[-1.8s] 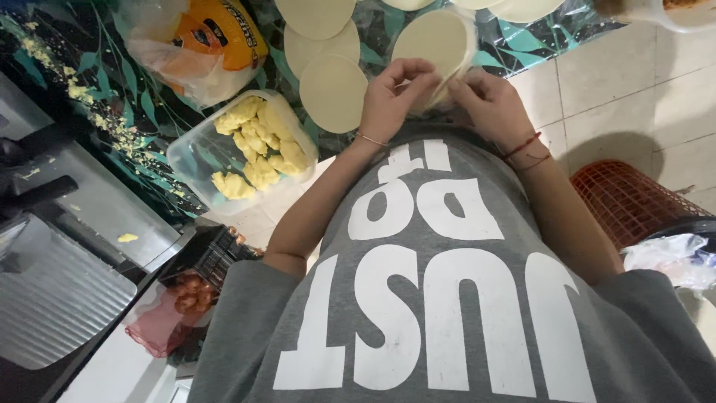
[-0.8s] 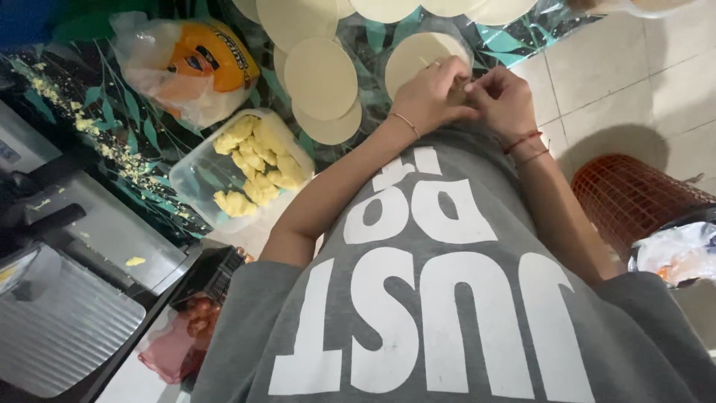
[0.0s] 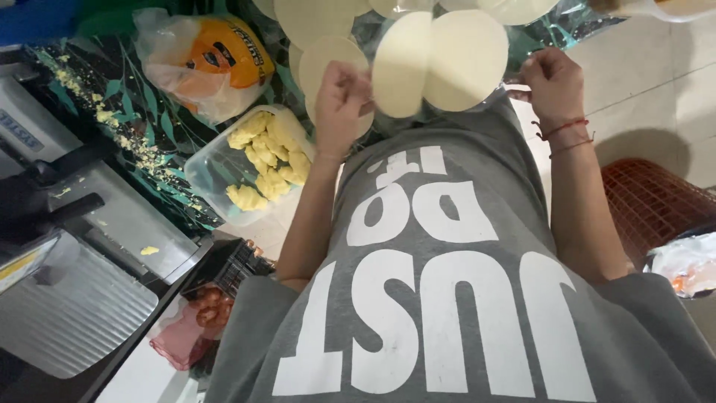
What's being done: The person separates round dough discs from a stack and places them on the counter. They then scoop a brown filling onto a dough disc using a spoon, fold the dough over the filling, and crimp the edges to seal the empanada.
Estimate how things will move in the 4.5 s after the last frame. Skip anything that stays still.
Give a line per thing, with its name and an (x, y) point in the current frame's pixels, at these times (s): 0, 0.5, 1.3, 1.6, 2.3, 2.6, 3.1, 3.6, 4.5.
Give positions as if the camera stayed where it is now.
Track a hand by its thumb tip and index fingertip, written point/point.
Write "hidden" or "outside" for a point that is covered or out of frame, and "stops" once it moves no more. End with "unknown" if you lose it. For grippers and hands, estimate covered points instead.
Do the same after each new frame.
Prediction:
round dough disc: (401, 64) (382, 74) stops
round dough disc: (465, 59) (464, 55) (455, 53) (428, 51) (405, 19) stops
round dough disc (empanada wrapper): hidden hidden hidden (482, 70) (506, 40) (506, 37) (499, 37) (498, 38) (496, 43)
left hand: (367, 76)/(362, 82) (487, 119)/(479, 56) (445, 69)/(444, 80) (374, 41)/(378, 39) (488, 78)/(496, 52) (483, 72)/(473, 82) (482, 70)/(472, 76) (481, 74)/(474, 77) (493, 82)/(482, 36)
right hand: (529, 62)/(525, 66) (502, 71)/(506, 76) (461, 61)/(478, 85) (511, 85)/(495, 63) (518, 68)/(509, 74) (497, 66)/(499, 69) (488, 76)/(495, 67) (495, 64)/(500, 71) (492, 70)/(494, 78)

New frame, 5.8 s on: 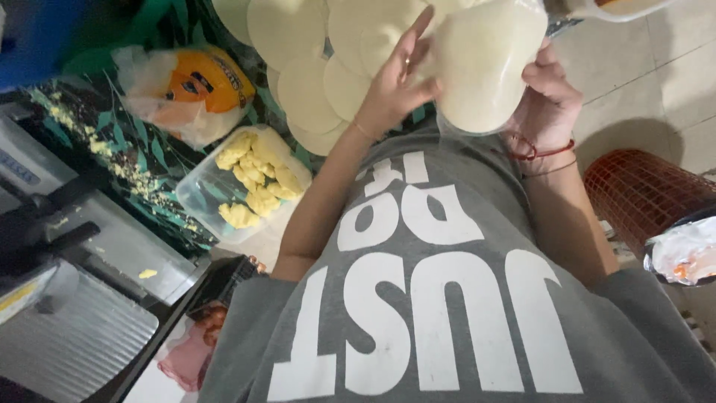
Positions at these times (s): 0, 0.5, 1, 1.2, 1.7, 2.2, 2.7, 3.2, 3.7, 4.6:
round dough disc (empanada wrapper): (488, 65) (465, 57) (489, 57) (506, 74) (618, 110) (677, 133) (689, 155) (632, 88) (566, 76) (490, 6)
clear plastic separator film: hidden hidden hidden hidden (608, 100) (675, 115) (694, 142) (580, 83) outside hidden
left hand: (441, 81)/(429, 12) (476, 106)/(468, 114) (368, 57)/(378, 61) (414, 13)/outside (603, 103)/(606, 97) (659, 127)/(692, 67) outside/(705, 121) (545, 58)/(532, 62) (420, 24)/outside outside
right hand: (531, 76)/(524, 46) (519, 28)/(470, 13) (536, 32)/(527, 8) (547, 47)/(548, 30) (642, 96)/(657, 68) (701, 103)/(694, 91) outside/(702, 132) (675, 100)/(651, 61) (589, 94)/(601, 11) outside

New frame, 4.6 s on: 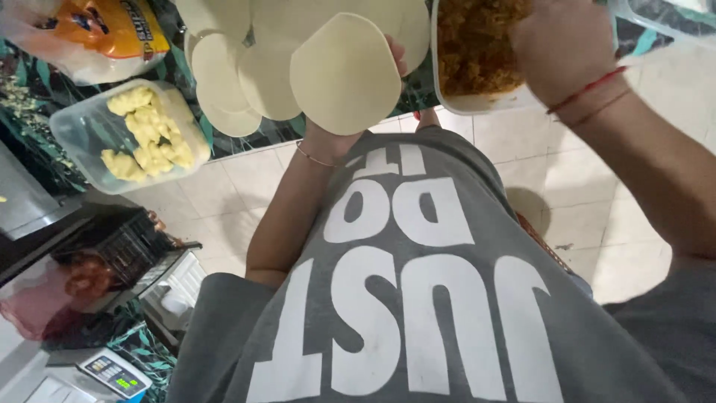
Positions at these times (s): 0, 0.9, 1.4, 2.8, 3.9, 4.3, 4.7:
round dough disc (empanada wrapper): (346, 74) (380, 36) (470, 30) (473, 34) (464, 24) (480, 23) (473, 38)
metal spoon with black handle: hidden (519, 84) (538, 57) (529, 71) (557, 80) (504, 60) (526, 57)
left hand: (333, 62)/(406, 34) (321, 86)/(364, 66) (344, 62)/(385, 47) outside outside outside outside
right hand: (532, 32)/(535, 38) (539, 82)/(545, 108) (544, 75)/(545, 48) (524, 105)/(542, 76) (559, 106)/(572, 84) (493, 101)/(512, 71) (528, 72)/(536, 45)

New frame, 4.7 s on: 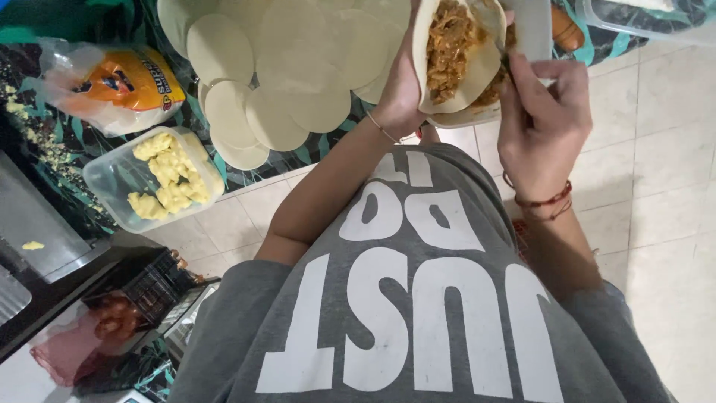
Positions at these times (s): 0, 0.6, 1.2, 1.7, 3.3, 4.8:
round dough disc (empanada wrapper): (458, 52) (447, 55) (452, 53) (443, 48) (458, 28) (460, 285)
metal spoon with black handle: (507, 64) (517, 64) (494, 96) (492, 92) (513, 76) hidden
left hand: (427, 12)/(474, 3) (422, 12)/(470, 11) (442, 16)/(490, 25) (449, 23)/(495, 38) (471, 22)/(522, 57) (504, 309)/(443, 286)
right hand: (510, 77)/(513, 52) (528, 82)/(533, 63) (517, 113)/(515, 95) (511, 107)/(505, 97) outside (487, 294)/(487, 295)

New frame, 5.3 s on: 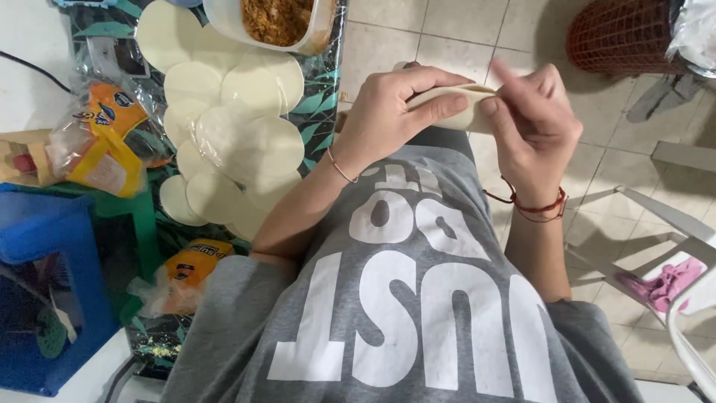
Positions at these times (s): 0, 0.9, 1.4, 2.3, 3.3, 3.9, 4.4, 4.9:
round dough disc (empanada wrapper): (461, 106) (483, 107) (491, 110) (473, 109) (474, 111) (477, 114) (472, 105) (473, 98)
left hand: (463, 105)/(467, 84) (442, 87)/(437, 83) (458, 93)/(466, 69) (440, 67)/(449, 76) (476, 88)/(486, 72) (481, 99)/(484, 83) (468, 73)/(467, 67) (472, 59)/(464, 73)
right hand: (484, 97)/(500, 65) (520, 125)/(510, 89) (524, 128)/(515, 93) (496, 123)/(485, 87) (477, 117)/(519, 50) (460, 119)/(521, 52) (448, 122)/(501, 58) (445, 112)/(488, 59)

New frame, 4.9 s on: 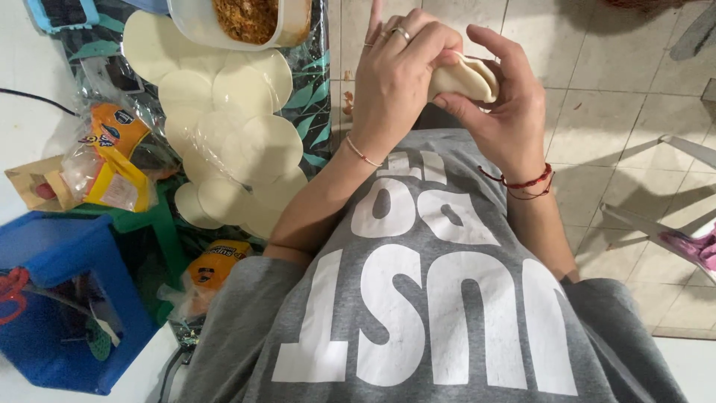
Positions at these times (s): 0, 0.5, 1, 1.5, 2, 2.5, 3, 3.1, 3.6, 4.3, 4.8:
round dough disc (empanada wrapper): (462, 81) (454, 71) (449, 69) (448, 69) (442, 85) (435, 85) (436, 80) (435, 79) (446, 70) (415, 71) (307, 52)
left hand: (454, 38)/(447, 55) (446, 35)/(441, 45) (454, 37)/(449, 43) (459, 50)/(452, 45) (455, 86)/(452, 74) (458, 48)/(453, 47) (468, 60)/(452, 42) (470, 40)/(452, 36) (456, 38)/(461, 29) (407, 71)/(418, 60) (341, 60)/(321, 25)
right hand: (433, 99)/(475, 33) (435, 98)/(448, 56) (427, 94)/(437, 69) (432, 90)/(440, 63) (424, 94)/(448, 88) (430, 98)/(437, 75) (433, 97)/(440, 71) (432, 95)/(439, 69) (433, 89)/(447, 70) (415, 70)/(414, 12) (262, 16)/(274, 30)

